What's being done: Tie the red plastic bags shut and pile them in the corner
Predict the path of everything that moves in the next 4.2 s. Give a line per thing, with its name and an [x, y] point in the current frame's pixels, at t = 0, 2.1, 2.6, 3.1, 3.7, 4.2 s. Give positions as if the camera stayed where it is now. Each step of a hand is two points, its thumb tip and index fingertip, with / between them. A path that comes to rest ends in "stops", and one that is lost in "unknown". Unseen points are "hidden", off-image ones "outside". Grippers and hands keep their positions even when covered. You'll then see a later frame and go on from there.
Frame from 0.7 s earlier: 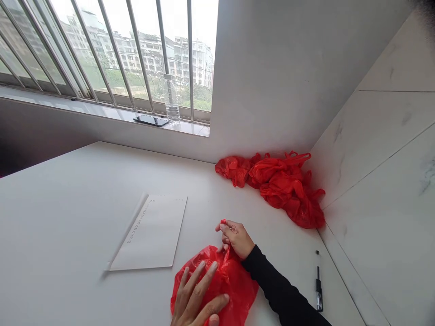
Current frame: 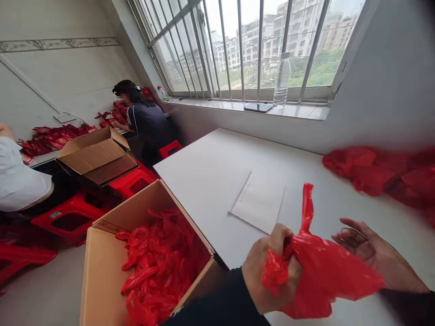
red plastic bag: [343, 163] [343, 163] [343, 163] [343, 163] [357, 146] [352, 156]

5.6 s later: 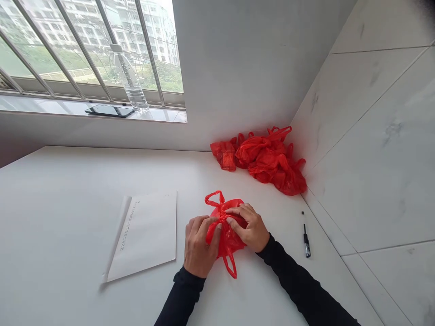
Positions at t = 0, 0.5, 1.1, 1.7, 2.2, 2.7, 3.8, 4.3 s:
red plastic bag: [226, 228] [225, 221] [220, 226] [223, 231] [234, 230] [233, 241] [225, 251] [232, 251]
left hand: [219, 226]/[219, 220] [192, 220]/[191, 220] [184, 218]/[187, 216] [162, 221]/[173, 221] [239, 270]/[238, 248] unknown
right hand: [230, 219]/[227, 213] [261, 200]/[259, 200] [251, 197]/[250, 199] [242, 191]/[251, 204] [257, 206]/[266, 223] [264, 184]/[264, 197] [257, 208]/[256, 215] [259, 206]/[259, 212]

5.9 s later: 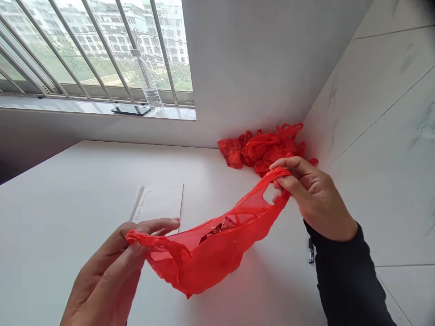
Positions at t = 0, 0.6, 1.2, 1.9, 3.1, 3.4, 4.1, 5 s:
red plastic bag: [211, 249] [229, 272] [249, 244] [221, 258] [214, 232] [216, 239] [215, 252] [208, 256]
right hand: [278, 175]/[272, 171] [240, 241]/[223, 212] [257, 210]/[260, 207] [239, 214]/[233, 212] [241, 173]/[239, 188] [233, 177]/[236, 191] [211, 217]/[202, 211] [210, 222]/[200, 220]

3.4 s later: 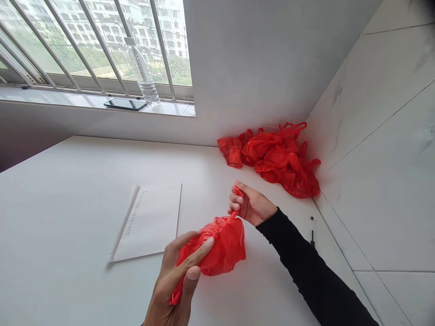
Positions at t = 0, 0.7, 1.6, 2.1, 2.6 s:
red plastic bag: [217, 246] [215, 257] [208, 262] [206, 255] [204, 250]
left hand: [192, 267]/[209, 243] [212, 247]/[213, 221] [185, 272]/[172, 250] [194, 240]/[188, 225] [200, 246]/[206, 223]
right hand: [236, 179]/[239, 194] [211, 220]/[201, 214] [210, 226]/[200, 224] [198, 231]/[183, 223] [227, 204]/[207, 203]

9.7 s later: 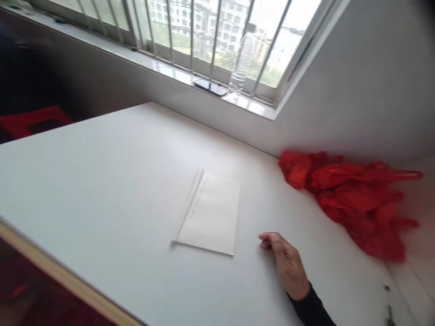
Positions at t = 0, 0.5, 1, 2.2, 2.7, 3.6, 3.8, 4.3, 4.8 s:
red plastic bag: [296, 169] [296, 169] [295, 156] [296, 216] [305, 245] [316, 234] [315, 236] [322, 240] [359, 261]
right hand: [276, 237]/[262, 240] [298, 194]/[288, 191] [296, 171]/[298, 171] [311, 252]/[306, 257] [321, 232]/[313, 228] [352, 210]/[341, 213] [341, 217]/[327, 216] [363, 225]/[362, 227] [403, 241]/[405, 253]

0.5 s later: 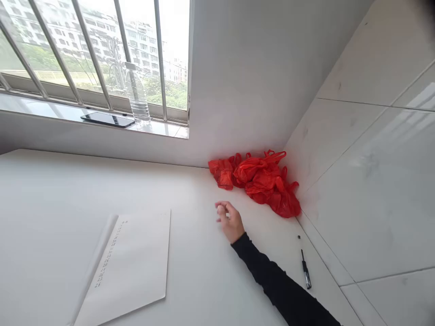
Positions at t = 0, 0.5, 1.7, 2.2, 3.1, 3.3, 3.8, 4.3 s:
red plastic bag: [222, 173] [218, 171] [218, 231] [229, 255] [226, 243] [223, 247] [225, 249] [236, 258]
right hand: [220, 207]/[215, 207] [224, 183]/[226, 182] [235, 259]/[229, 268] [239, 234]/[235, 233] [245, 208]/[242, 213] [236, 220]/[233, 221] [251, 218]/[253, 219] [259, 224]/[266, 230]

